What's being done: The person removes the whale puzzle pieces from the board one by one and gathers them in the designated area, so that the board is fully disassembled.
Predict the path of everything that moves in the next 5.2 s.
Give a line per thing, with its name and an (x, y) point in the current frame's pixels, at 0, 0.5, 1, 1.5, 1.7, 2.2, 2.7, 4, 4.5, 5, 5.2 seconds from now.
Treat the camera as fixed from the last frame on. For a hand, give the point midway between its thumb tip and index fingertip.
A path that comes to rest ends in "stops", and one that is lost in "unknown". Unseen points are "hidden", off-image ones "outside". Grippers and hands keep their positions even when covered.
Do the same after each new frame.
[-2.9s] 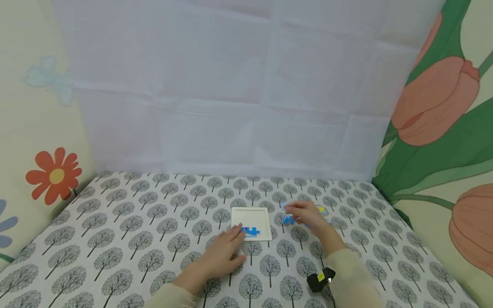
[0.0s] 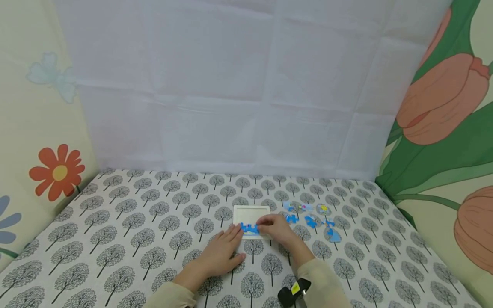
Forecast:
blue whale puzzle edge piece: (253, 229) (253, 230) (253, 229) (253, 229) (254, 229) (259, 226) (267, 222) (300, 221) (309, 226) (313, 231) (314, 231)
right hand: (241, 224) (241, 223) (241, 223) (242, 222) (242, 222) (247, 220) (256, 216) (287, 215) (296, 219) (300, 224) (301, 225)

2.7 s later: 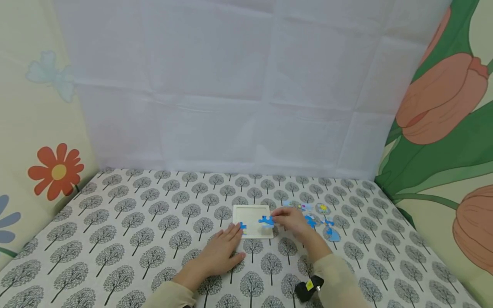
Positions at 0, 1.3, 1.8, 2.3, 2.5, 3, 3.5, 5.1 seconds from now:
blue whale puzzle edge piece: (267, 222) (299, 220) (309, 225) (312, 230) (313, 231) (314, 234) stops
right hand: (256, 216) (286, 215) (296, 219) (300, 223) (300, 225) (301, 226) (299, 227) (300, 223)

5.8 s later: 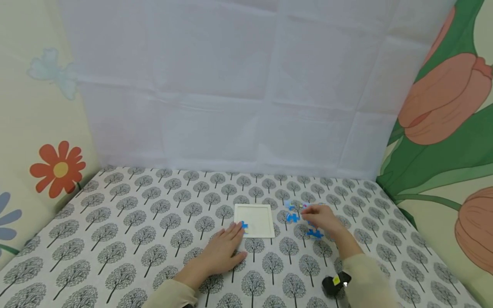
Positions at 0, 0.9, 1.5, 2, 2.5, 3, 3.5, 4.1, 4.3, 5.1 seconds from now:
blue whale puzzle corner piece: (244, 226) (244, 226) (244, 226) (244, 226) (242, 227) (242, 226) (243, 225) (256, 220) (266, 216) (293, 218)
right hand: (285, 213) (247, 213) (234, 218) (231, 223) (231, 223) (231, 222) (232, 220) (244, 214) (254, 211) (281, 214)

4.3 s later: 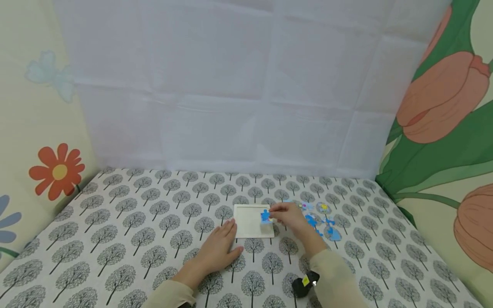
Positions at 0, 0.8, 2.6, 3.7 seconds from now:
blue whale puzzle corner piece: (265, 216) (292, 218) (294, 231) (294, 231)
right hand: (253, 211) (280, 214) (280, 225) (280, 222)

